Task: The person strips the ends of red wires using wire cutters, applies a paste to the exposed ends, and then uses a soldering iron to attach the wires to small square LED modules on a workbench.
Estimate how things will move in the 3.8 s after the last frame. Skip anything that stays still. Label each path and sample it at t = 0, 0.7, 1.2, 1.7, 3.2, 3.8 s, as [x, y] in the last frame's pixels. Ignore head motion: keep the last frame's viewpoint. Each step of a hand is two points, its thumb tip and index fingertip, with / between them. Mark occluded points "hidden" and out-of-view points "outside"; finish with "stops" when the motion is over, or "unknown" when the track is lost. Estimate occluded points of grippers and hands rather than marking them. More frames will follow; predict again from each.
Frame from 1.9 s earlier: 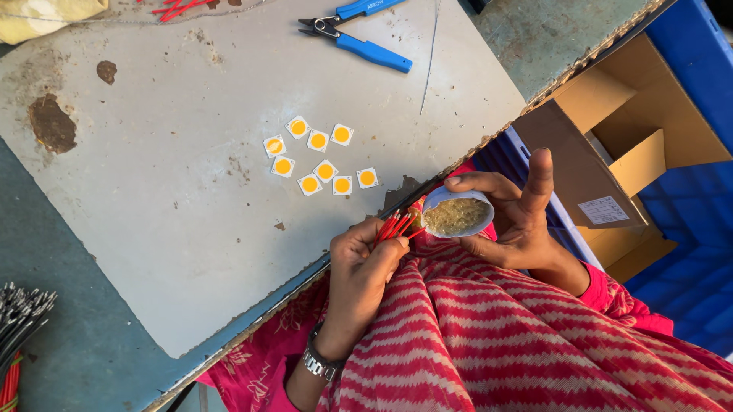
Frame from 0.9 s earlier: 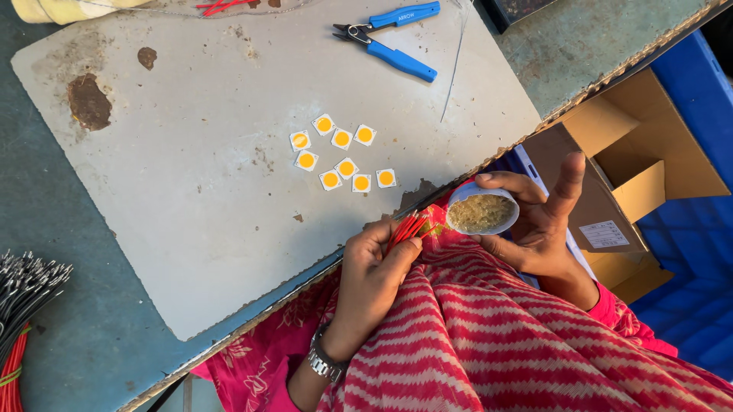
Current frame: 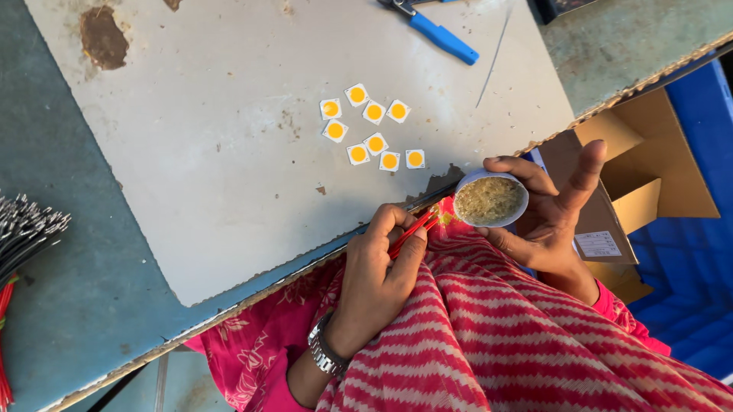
small cup of flux paste: [490, 199] [489, 224] [484, 196] [497, 176] [568, 43] [541, 47]
bunch of red wires: [412, 231] [416, 300] [235, 352] [190, 256] [235, 222] [240, 212]
left hand: [421, 232]/[413, 231] [421, 307]/[419, 293] [233, 324]/[220, 319] [194, 239]/[175, 232] [270, 189]/[265, 185] [281, 170]/[272, 183]
right hand: [487, 232]/[599, 146] [486, 253]/[615, 186] [478, 231]/[609, 148] [484, 211]/[617, 140] [551, 71]/[681, 19] [571, 53]/[633, 18]

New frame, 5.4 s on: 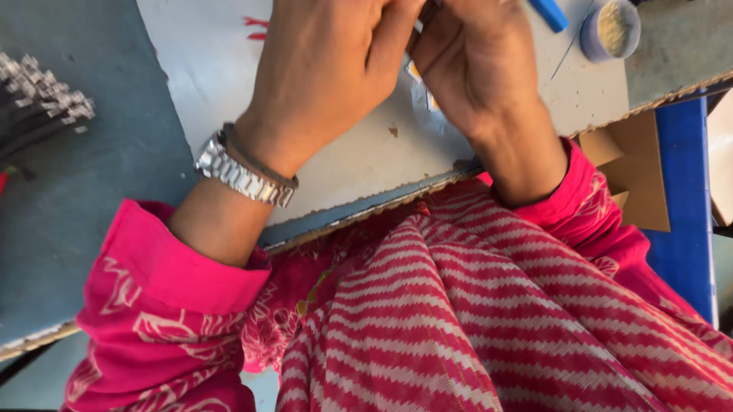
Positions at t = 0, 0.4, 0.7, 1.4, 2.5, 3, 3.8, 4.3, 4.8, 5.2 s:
bunch of red wires: [261, 29] outside [310, 36] [318, 62] [343, 90] [341, 90] [331, 89] [327, 94] [329, 93] [334, 89]
square white and yellow LED module: [423, 75] [423, 75] [423, 75] [424, 92] [431, 103] [430, 105] [424, 111] [420, 114] [423, 111] [426, 110]
left hand: [409, 12]/[396, 14] outside [373, 38]/[367, 35] [386, 92]/[374, 79] [403, 128]/[393, 115] [397, 129]/[408, 103] [389, 130]/[397, 112] [384, 133]/[392, 110] [390, 130]/[389, 116] [394, 128]/[400, 111]

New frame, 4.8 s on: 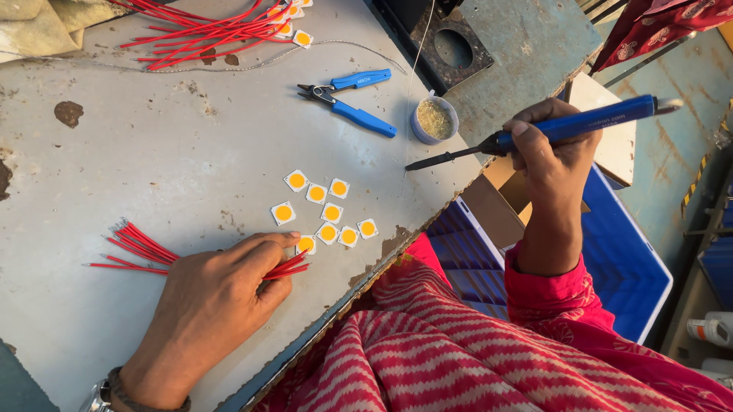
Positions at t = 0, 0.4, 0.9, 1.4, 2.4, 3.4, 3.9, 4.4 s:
bunch of red wires: [206, 268] [208, 265] [225, 258] [226, 254] [227, 253] [230, 249] [235, 247] [238, 242]
blue soldering iron: [536, 133] [534, 135] [505, 174] [457, 189] [457, 185] [456, 174] [459, 174] [452, 163]
square white and yellow LED module: [305, 244] [305, 244] [311, 234] [312, 232] [311, 230] [312, 226] [313, 225] hidden
left hand: [282, 272]/[276, 260] [284, 270]/[284, 252] [294, 261]/[292, 242] [294, 256]/[292, 243] [293, 253]/[290, 244] [295, 249]/[296, 237] stops
right hand: [522, 126]/[517, 127] [525, 127]/[518, 128] [521, 166]/[512, 160] [438, 188]/[434, 187] [430, 186]/[429, 184] [433, 174]/[430, 172] [442, 174]/[436, 174] [433, 161]/[429, 158]

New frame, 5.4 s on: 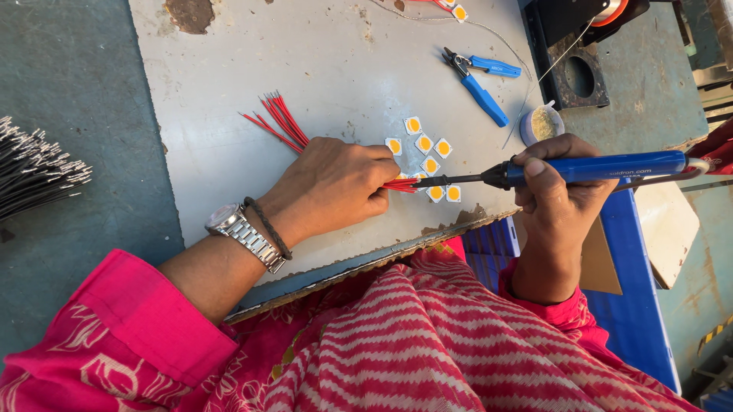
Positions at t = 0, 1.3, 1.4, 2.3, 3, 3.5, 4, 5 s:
bunch of red wires: [330, 167] [328, 167] [326, 165] [260, 110] [287, 128] [318, 164] [318, 169] [325, 176]
blue soldering iron: [547, 172] [522, 131] [494, 120] [441, 172] [437, 156] [430, 153] [427, 157] [553, 217]
square white and yellow LED module: hidden [401, 178] [401, 179] hidden [372, 84] [396, 92] stops
square white and yellow LED module: [393, 147] [393, 147] [393, 147] [389, 185] [405, 193] [404, 185] [401, 189] [400, 190]
left hand: [379, 190]/[390, 181] [378, 191]/[382, 184] [376, 192]/[377, 184] [346, 117]/[329, 110] [360, 124]/[337, 134] [372, 190]/[370, 179] [380, 202]/[370, 194] [385, 213]/[385, 196]
right hand: [536, 161]/[528, 163] [540, 153]/[537, 126] [496, 146]/[499, 122] [395, 191]/[431, 164] [415, 192]/[438, 168] [401, 199]/[427, 168] [403, 201]/[429, 176] [554, 214]/[553, 203]

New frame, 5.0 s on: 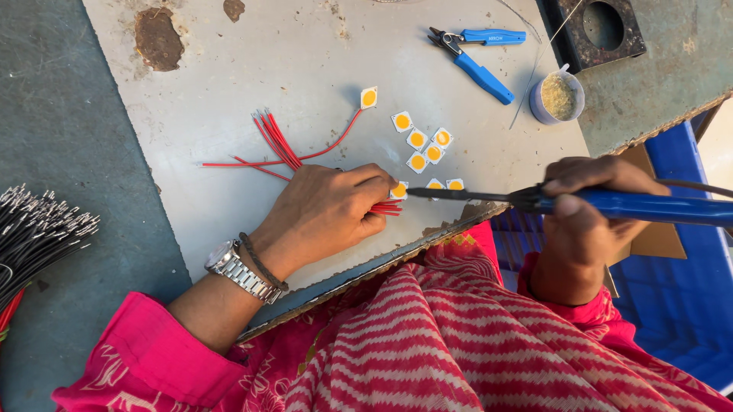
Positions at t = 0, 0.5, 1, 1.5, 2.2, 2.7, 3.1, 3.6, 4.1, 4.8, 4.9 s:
bunch of red wires: [321, 185] [323, 185] [324, 185] [323, 185] [280, 151] [310, 170] [324, 185] [324, 188] [319, 198] [328, 199] [328, 199]
blue soldering iron: [570, 203] [558, 198] [564, 202] [576, 183] [455, 137] [434, 138] [430, 143] [426, 149] [429, 160] [563, 205] [560, 203]
square white and yellow LED module: [399, 190] [401, 188] [400, 189] [400, 190] [346, 96] stops
square white and yellow LED module: [418, 162] [418, 162] [418, 162] [418, 162] [414, 162] [402, 183] [399, 184] [400, 189] [396, 195] [401, 191] [402, 190]
left hand: [386, 214]/[384, 197] [383, 214]/[385, 196] [385, 208]/[385, 194] [383, 210]/[386, 196] [353, 137]/[347, 129] [373, 176]/[370, 159] [382, 203]/[377, 190] [383, 218]/[377, 203] [381, 227]/[369, 213] [375, 212]/[373, 209] [376, 211]/[374, 208]
right hand: [570, 200]/[571, 186] [526, 197]/[524, 189] [527, 201]/[527, 187] [564, 176]/[559, 163] [450, 169]/[448, 150] [404, 201]/[427, 158] [410, 193]/[426, 162] [409, 200]/[422, 172] [415, 203]/[424, 176] [551, 207]/[544, 195] [543, 206]/[536, 195]

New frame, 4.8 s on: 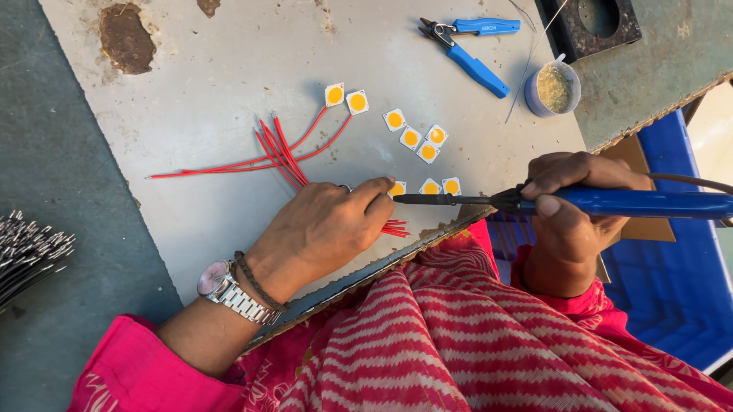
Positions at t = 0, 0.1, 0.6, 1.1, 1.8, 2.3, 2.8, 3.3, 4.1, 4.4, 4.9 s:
bunch of red wires: [321, 200] [322, 200] [323, 199] [323, 199] [321, 198] [316, 191] [265, 155] [269, 162] [272, 188] [271, 185] [295, 191]
blue soldering iron: [561, 201] [558, 200] [556, 203] [559, 200] [563, 200] [487, 98] [438, 129] [442, 152] [428, 177] [430, 177] [411, 150]
square white and yellow LED module: [396, 189] [397, 188] [398, 188] [398, 188] [397, 189] [394, 187] [339, 68] [333, 80] [321, 91] stops
square white and yellow LED module: [429, 188] [429, 188] [429, 188] [429, 188] [429, 188] [429, 188] [394, 180] [398, 185] [389, 196] stops
left hand: [370, 212]/[368, 209] [371, 211]/[369, 208] [369, 213]/[371, 209] [374, 214]/[369, 211] [373, 214]/[375, 205] [373, 212]/[373, 205] [345, 145]/[335, 129] [360, 142]/[344, 141] [345, 196]/[350, 183] [342, 204]/[338, 196] [352, 217]/[350, 207]
right hand: [549, 204]/[541, 192] [542, 204]/[533, 192] [529, 203]/[523, 193] [538, 200]/[532, 188] [544, 198]/[539, 187] [477, 132]/[477, 105] [430, 169]/[430, 146] [396, 188]/[428, 153] [391, 196]/[418, 169] [394, 197]/[418, 170] [392, 200]/[406, 178]

